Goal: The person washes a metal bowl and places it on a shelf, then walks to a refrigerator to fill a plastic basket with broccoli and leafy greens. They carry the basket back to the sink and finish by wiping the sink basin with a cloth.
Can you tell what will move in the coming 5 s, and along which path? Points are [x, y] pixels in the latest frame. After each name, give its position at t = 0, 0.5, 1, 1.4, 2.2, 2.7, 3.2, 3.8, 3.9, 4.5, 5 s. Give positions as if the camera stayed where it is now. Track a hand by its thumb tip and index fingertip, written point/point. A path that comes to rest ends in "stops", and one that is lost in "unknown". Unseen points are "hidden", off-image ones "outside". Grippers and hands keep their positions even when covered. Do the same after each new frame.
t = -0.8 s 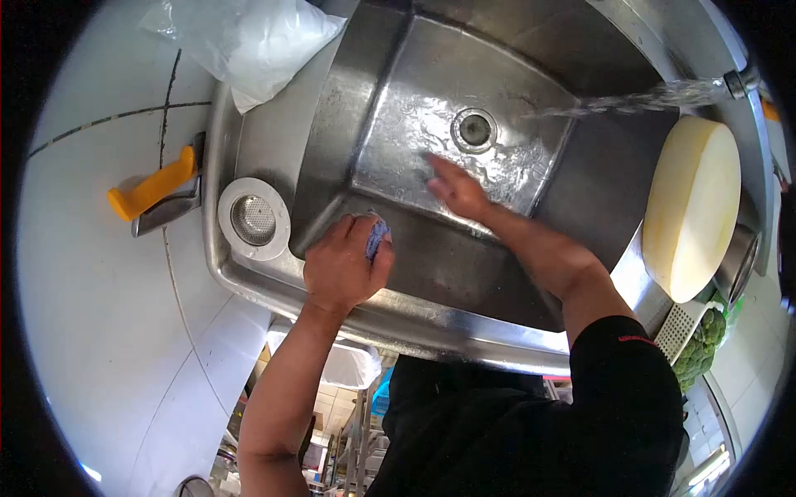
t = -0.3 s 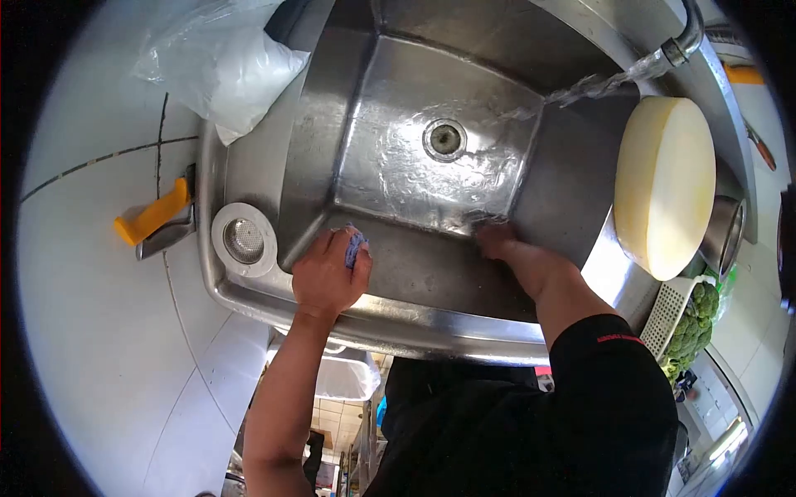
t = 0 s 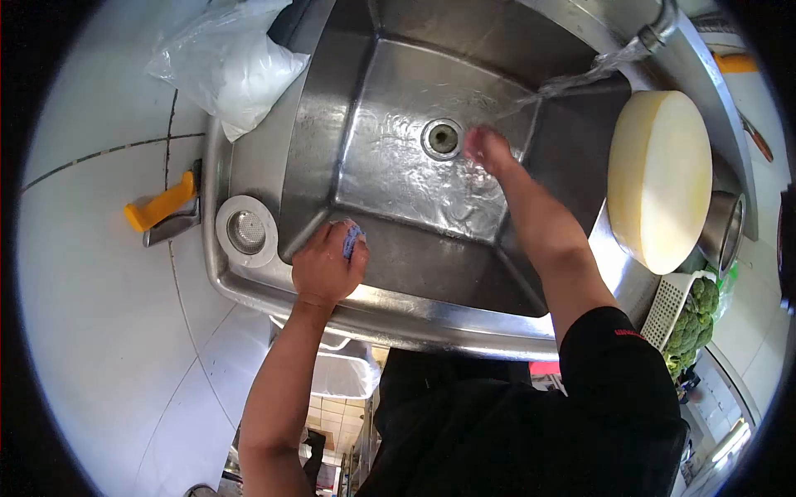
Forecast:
small blue cloth: [352, 239] [351, 244] [347, 238] [497, 120] [551, 82] [540, 122] [546, 90] [473, 189] [466, 186] [442, 139] [436, 138]
left hand: [359, 241]/[350, 226] [360, 240]/[349, 228] [352, 239]/[342, 224] [490, 126]/[491, 112] [548, 114]/[544, 68] [551, 129]/[550, 102] [542, 79]/[534, 85] [459, 163]/[469, 168] [455, 185]/[446, 178] [379, 249]/[360, 228] [376, 250]/[355, 236]
right hand: [477, 131]/[471, 137] [515, 73]/[511, 77] [511, 117]/[502, 114] [510, 133]/[508, 104] [553, 84]/[552, 59] [549, 106]/[527, 101] [584, 64]/[559, 66] [465, 200]/[466, 167] [461, 191]/[464, 167] [446, 148]/[449, 142] [443, 138]/[447, 122]

